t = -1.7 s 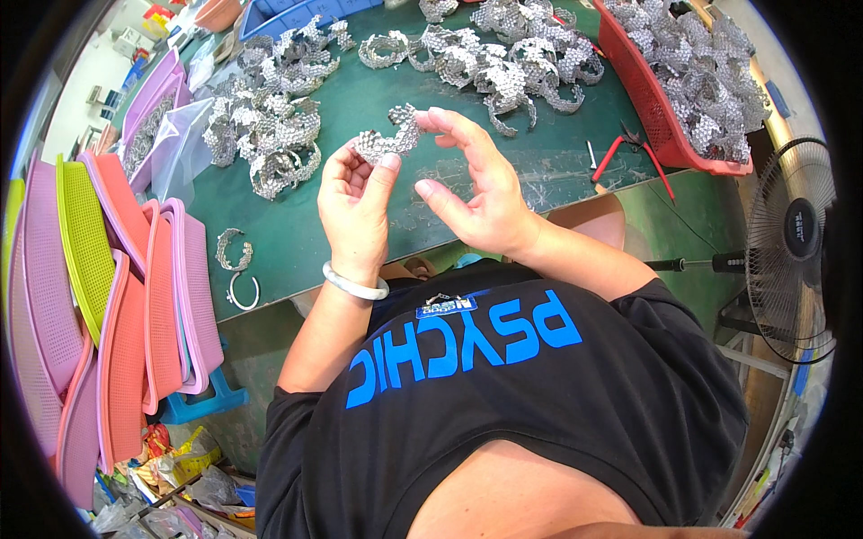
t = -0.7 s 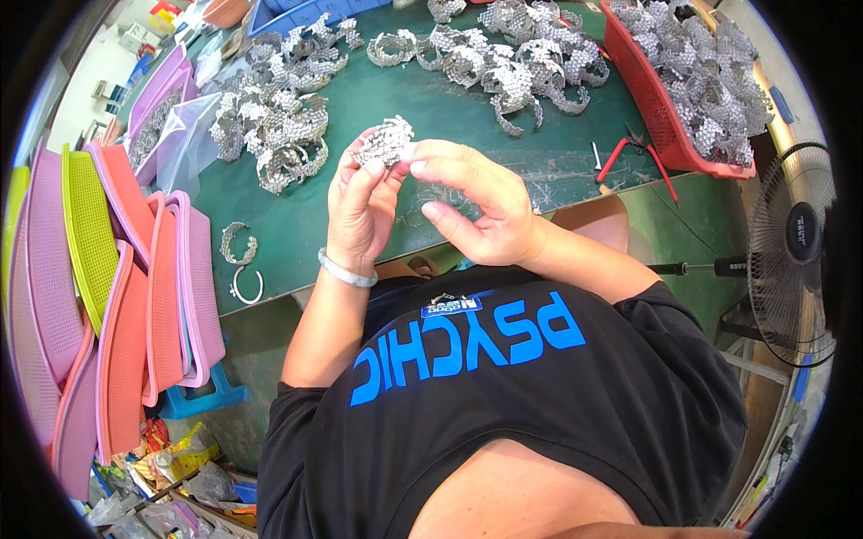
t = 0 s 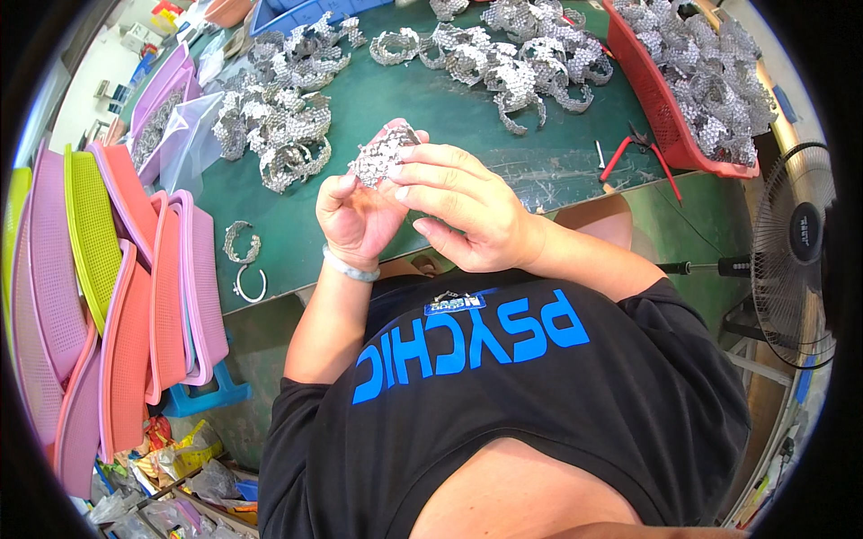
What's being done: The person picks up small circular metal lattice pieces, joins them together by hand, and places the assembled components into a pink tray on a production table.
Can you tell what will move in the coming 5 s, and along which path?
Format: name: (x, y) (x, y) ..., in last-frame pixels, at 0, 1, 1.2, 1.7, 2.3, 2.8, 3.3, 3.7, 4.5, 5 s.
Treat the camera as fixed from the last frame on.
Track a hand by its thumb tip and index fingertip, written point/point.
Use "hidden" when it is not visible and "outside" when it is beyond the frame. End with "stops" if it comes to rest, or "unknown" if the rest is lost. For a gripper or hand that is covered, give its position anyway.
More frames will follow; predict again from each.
silver lattice cuff bracelet: (382, 155) (380, 159) (385, 161) (378, 165) (394, 155) (398, 154) (379, 175) (364, 194) (319, 326) hidden
left hand: (349, 175)/(402, 125) (397, 181)/(337, 112) (398, 178)/(343, 129) (411, 181)/(325, 147) (424, 184)/(360, 134) (419, 177)/(374, 141) (408, 194)/(352, 169) (391, 210)/(337, 180) (333, 335)/(308, 325) (323, 309)/(310, 305)
right hand: (426, 220)/(404, 193) (453, 192)/(439, 169) (458, 192)/(444, 170) (463, 202)/(446, 183) (453, 208)/(432, 177) (451, 202)/(433, 171) (461, 183)/(444, 155) (455, 191)/(441, 161) (476, 181)/(460, 158) (393, 147)/(375, 117)

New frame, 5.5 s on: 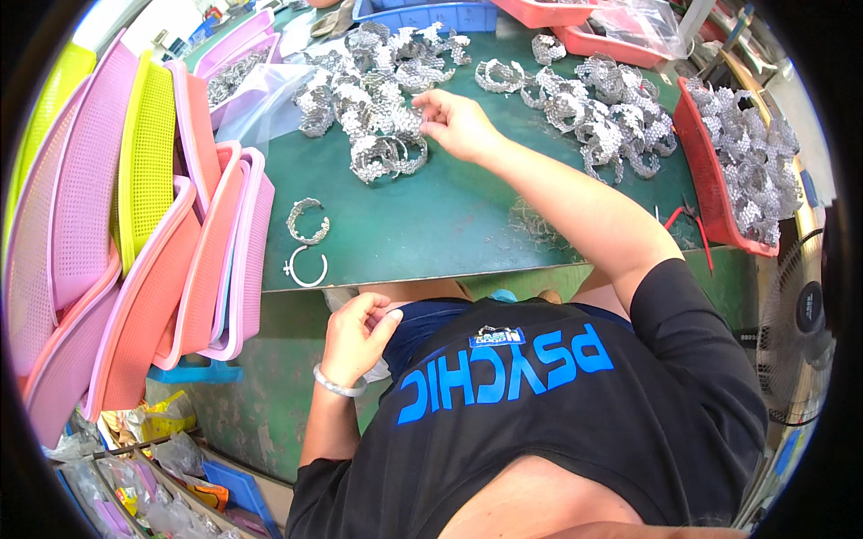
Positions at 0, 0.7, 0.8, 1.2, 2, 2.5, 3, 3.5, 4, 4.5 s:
silver lattice cuff bracelet: (407, 124) (496, 126) (504, 131) (508, 152) (538, 145) (560, 154) (579, 170) (577, 171) (570, 168) (568, 167)
left hand: (396, 313)/(387, 307) (464, 239)/(465, 226) (471, 228)/(472, 217) (485, 191)/(468, 163) (504, 166)/(499, 147) (514, 172)/(510, 147) (556, 194)/(544, 152) (565, 189)/(542, 148) (549, 171)/(542, 158) (534, 160)/(543, 160)
right hand: (423, 125)/(415, 103) (516, 127)/(503, 107) (527, 126)/(513, 109) (522, 156)/(513, 131) (559, 148)/(548, 138) (588, 160)/(578, 148) (588, 196)/(586, 187) (588, 188)/(585, 144) (584, 183)/(568, 133) (584, 179)/(572, 132)

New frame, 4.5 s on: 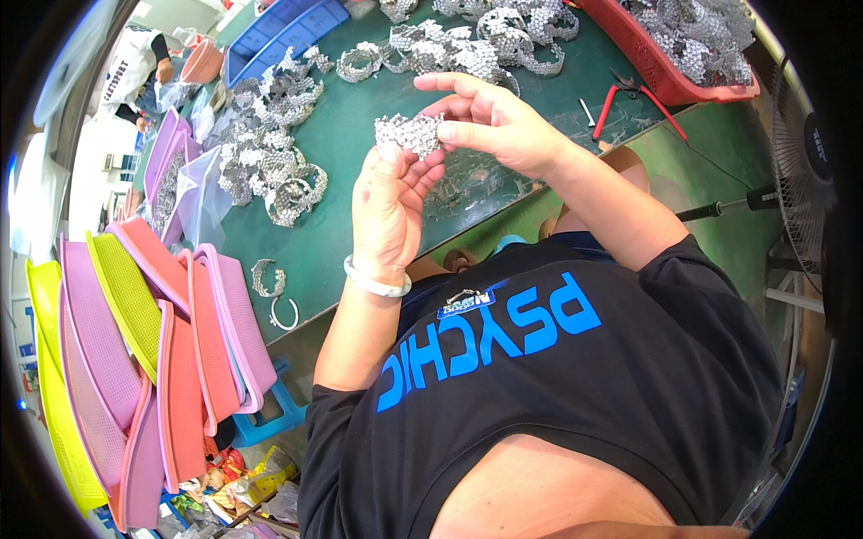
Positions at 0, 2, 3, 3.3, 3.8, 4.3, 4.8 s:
silver lattice cuff bracelet: (410, 133) (385, 137) (379, 139) (382, 139) (385, 146) (401, 156) (416, 151)
left hand: (382, 144)/(406, 130) (353, 154)/(364, 131) (348, 157)/(363, 130) (357, 162)/(387, 134) (358, 171)/(404, 129) (358, 148)/(412, 130) (367, 136)/(412, 147)
right hand: (443, 131)/(416, 87) (448, 157)/(428, 136) (446, 169)/(422, 157) (437, 188)/(416, 174) (429, 212)/(397, 199) (429, 177)/(394, 145) (422, 129)/(407, 111)

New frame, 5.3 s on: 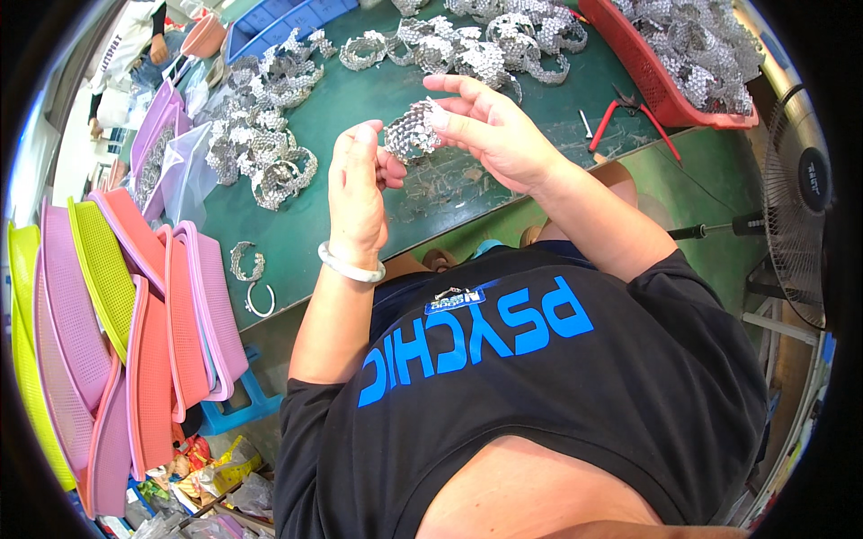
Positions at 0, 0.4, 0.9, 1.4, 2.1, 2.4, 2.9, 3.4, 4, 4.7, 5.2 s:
silver lattice cuff bracelet: (414, 131) (409, 126) (413, 120) (418, 116) (416, 120) (416, 124) (417, 124) (423, 111) (414, 113) (410, 119) (407, 125)
left hand: (358, 130)/(382, 129) (416, 146)/(367, 122) (408, 143)/(368, 127) (406, 142)/(391, 146) (403, 143)/(395, 146) (402, 143)/(392, 147) (399, 146)/(389, 138) (415, 156)/(389, 125) (405, 150)/(378, 121) (404, 146)/(374, 120) (403, 146)/(375, 128)
right hand: (436, 116)/(423, 89) (432, 126)/(422, 87) (430, 140)/(431, 76) (432, 143)/(440, 76) (432, 144)/(439, 80) (431, 143)/(434, 86) (433, 139)/(435, 86) (435, 139)/(447, 75) (438, 144)/(450, 75) (441, 152)/(449, 82) (441, 155)/(447, 85)

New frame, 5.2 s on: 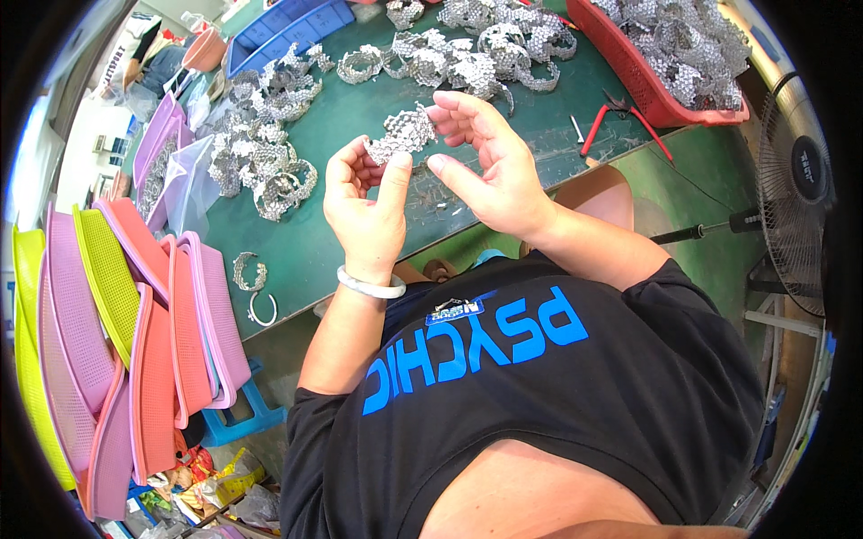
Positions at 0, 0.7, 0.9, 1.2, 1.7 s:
silver lattice cuff bracelet: (402, 136) (392, 142) (388, 142) (381, 137) (381, 117)
left hand: (398, 157)/(372, 140) (389, 154)/(366, 146) (386, 151)/(364, 143) (381, 149)/(355, 136) (371, 171)/(345, 151)
right hand: (435, 164)/(438, 97) (420, 157)/(406, 99) (413, 155)/(396, 103) (407, 152)/(386, 104) (400, 133)/(384, 87)

